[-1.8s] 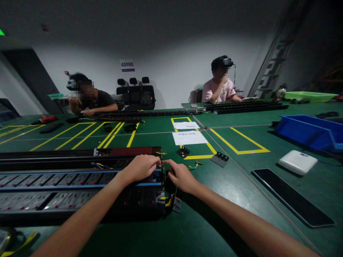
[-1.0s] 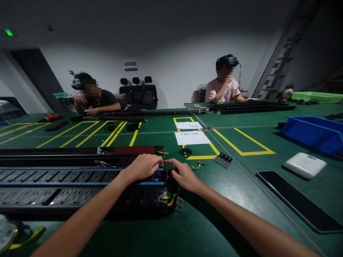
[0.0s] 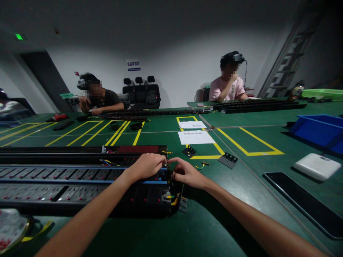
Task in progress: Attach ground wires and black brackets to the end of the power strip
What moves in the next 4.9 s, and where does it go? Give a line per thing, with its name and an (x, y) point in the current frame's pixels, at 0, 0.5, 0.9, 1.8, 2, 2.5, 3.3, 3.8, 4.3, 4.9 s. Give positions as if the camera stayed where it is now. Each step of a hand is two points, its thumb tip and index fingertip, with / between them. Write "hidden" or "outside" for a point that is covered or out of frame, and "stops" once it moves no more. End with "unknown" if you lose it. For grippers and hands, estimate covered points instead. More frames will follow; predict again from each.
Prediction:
right hand: (173, 178)/(167, 164) (176, 165)/(173, 161) (175, 164)/(172, 161) (174, 162)/(172, 163) stops

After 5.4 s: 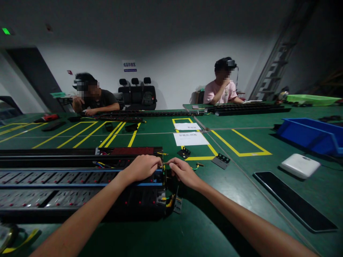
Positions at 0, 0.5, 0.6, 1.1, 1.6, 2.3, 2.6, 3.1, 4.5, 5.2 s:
black end bracket with grey tab: (221, 161) (221, 161) (221, 161) (221, 161) (221, 161) (218, 158) (222, 153) (192, 157) (167, 171) (166, 174)
right hand: (169, 164)/(167, 166) (169, 164)/(167, 167) (169, 164)/(167, 168) (170, 164)/(167, 167) (181, 154)/(179, 157) (219, 151)/(219, 153) (220, 150)/(225, 146) (196, 152)/(193, 152) (171, 169)/(167, 162) (169, 174)/(163, 161)

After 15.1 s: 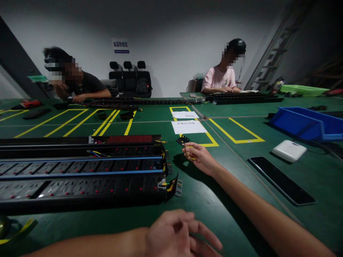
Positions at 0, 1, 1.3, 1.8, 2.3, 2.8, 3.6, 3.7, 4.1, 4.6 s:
left hand: (190, 209)/(217, 243) (189, 213)/(214, 243) (189, 216)/(214, 245) (189, 215)/(214, 247) (208, 256)/(210, 255) (201, 223)/(189, 248) (205, 246)/(193, 254) (203, 240)/(192, 256) (201, 229)/(174, 243) (193, 239)/(200, 238)

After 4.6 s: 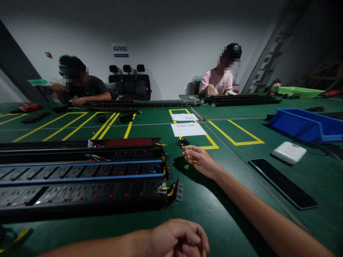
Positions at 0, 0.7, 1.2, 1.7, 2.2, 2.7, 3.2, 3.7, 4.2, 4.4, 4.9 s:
left hand: (196, 247)/(202, 246) outside/(182, 253) outside/(185, 252) stops

